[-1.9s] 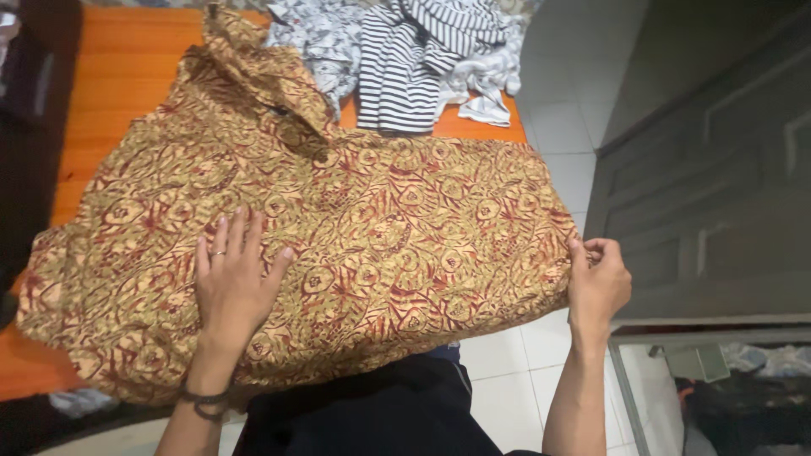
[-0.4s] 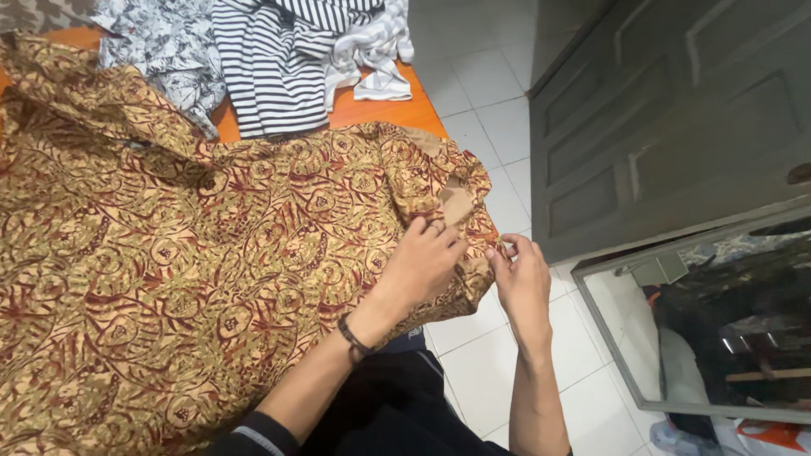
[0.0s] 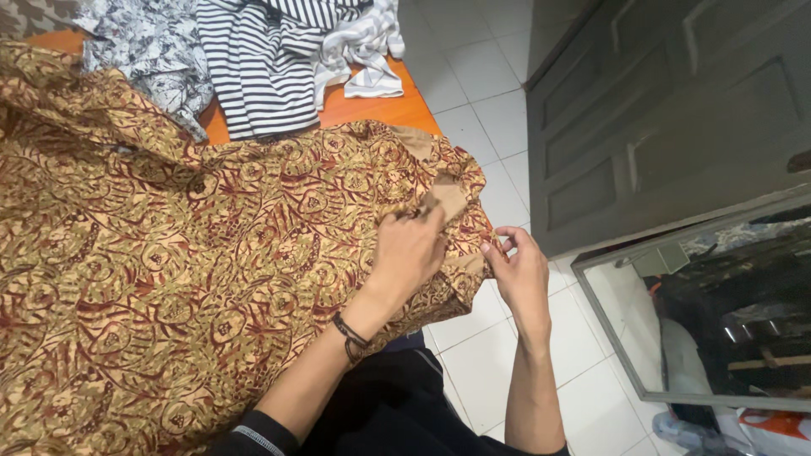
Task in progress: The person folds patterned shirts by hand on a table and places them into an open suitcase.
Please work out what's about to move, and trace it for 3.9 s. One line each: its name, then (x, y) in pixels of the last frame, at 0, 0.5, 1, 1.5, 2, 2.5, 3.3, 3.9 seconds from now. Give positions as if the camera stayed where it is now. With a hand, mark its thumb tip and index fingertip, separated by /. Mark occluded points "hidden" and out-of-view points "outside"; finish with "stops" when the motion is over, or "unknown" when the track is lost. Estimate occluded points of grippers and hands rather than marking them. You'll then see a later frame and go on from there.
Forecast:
gold and maroon patterned shirt: (177, 260) (176, 260) (179, 274) (182, 272) (188, 273) (189, 279) (190, 261) (196, 244)
left hand: (438, 237)/(432, 223) (433, 232)/(432, 223) (451, 242)/(446, 240) (416, 269)/(417, 230) (420, 283)/(418, 233) (424, 289)/(421, 238) (439, 151)/(438, 141) (459, 151)/(450, 141)
right hand: (485, 247)/(499, 233) (486, 248)/(497, 238) (491, 227)/(493, 214) (494, 211)/(500, 215) (481, 220)/(482, 217) (514, 208)/(526, 198) (409, 252)/(426, 213) (412, 254)/(426, 214)

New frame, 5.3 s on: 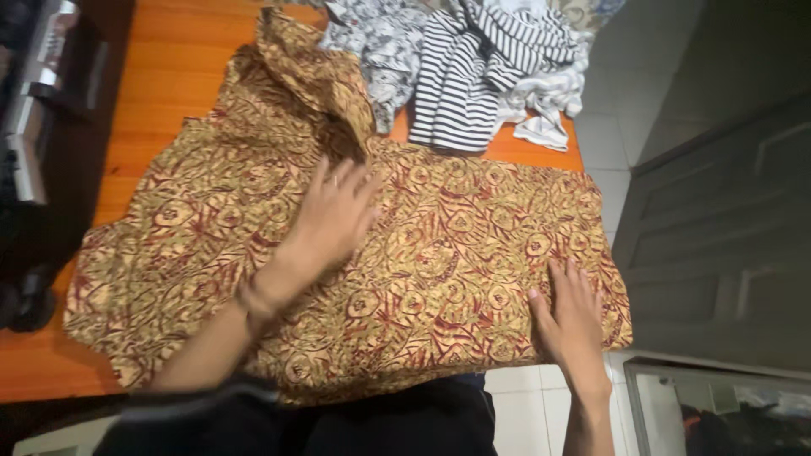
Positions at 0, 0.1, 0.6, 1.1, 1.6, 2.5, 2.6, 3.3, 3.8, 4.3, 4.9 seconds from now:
gold and maroon patterned shirt: (348, 260) (344, 262) (348, 258) (350, 262) (349, 256) (352, 256) (356, 259) (350, 242) (349, 261) (342, 278) (310, 309)
left hand: (385, 215)/(381, 176) (382, 258)/(379, 217) (240, 246)/(206, 210) (315, 252)/(296, 208) (339, 215)/(325, 182) (314, 213)/(285, 170) (292, 206)/(266, 171) (321, 76)/(335, 60) (287, 232)/(320, 234) (241, 176)/(193, 148) (108, 234)/(100, 196)
right hand: (530, 287)/(552, 255) (503, 276)/(524, 244) (392, 271)/(409, 226) (389, 273)/(407, 228) (356, 259)/(373, 212) (529, 185)/(558, 160) (526, 183)/(554, 156) (459, 162)/(465, 151) (470, 189)/(477, 181) (465, 211)/(471, 204) (537, 222)/(536, 213)

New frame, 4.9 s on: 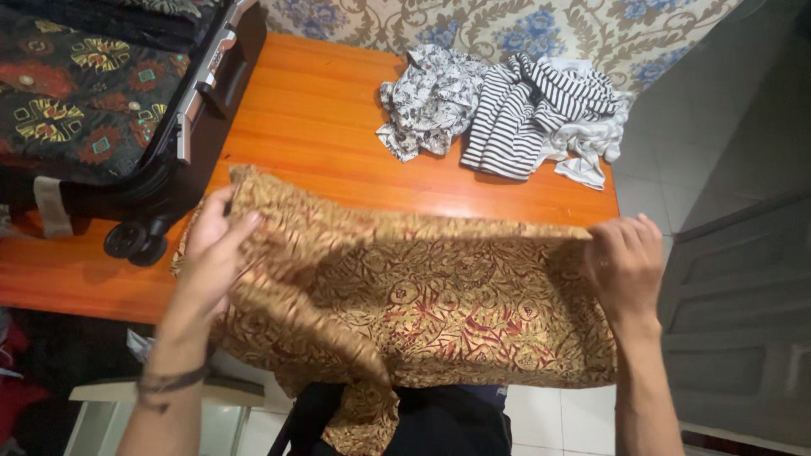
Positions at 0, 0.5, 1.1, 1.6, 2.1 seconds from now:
gold and maroon patterned shirt: (399, 291) (405, 296) (387, 295) (397, 304) (401, 310)
left hand: (252, 213)/(246, 186) (272, 285)/(255, 278) (256, 289)/(247, 290) (253, 281)/(254, 282) (296, 276)/(272, 281)
right hand: (593, 241)/(594, 232) (585, 305)/(590, 295) (632, 339)/(624, 320) (592, 347)/(600, 317) (534, 306)/(567, 278)

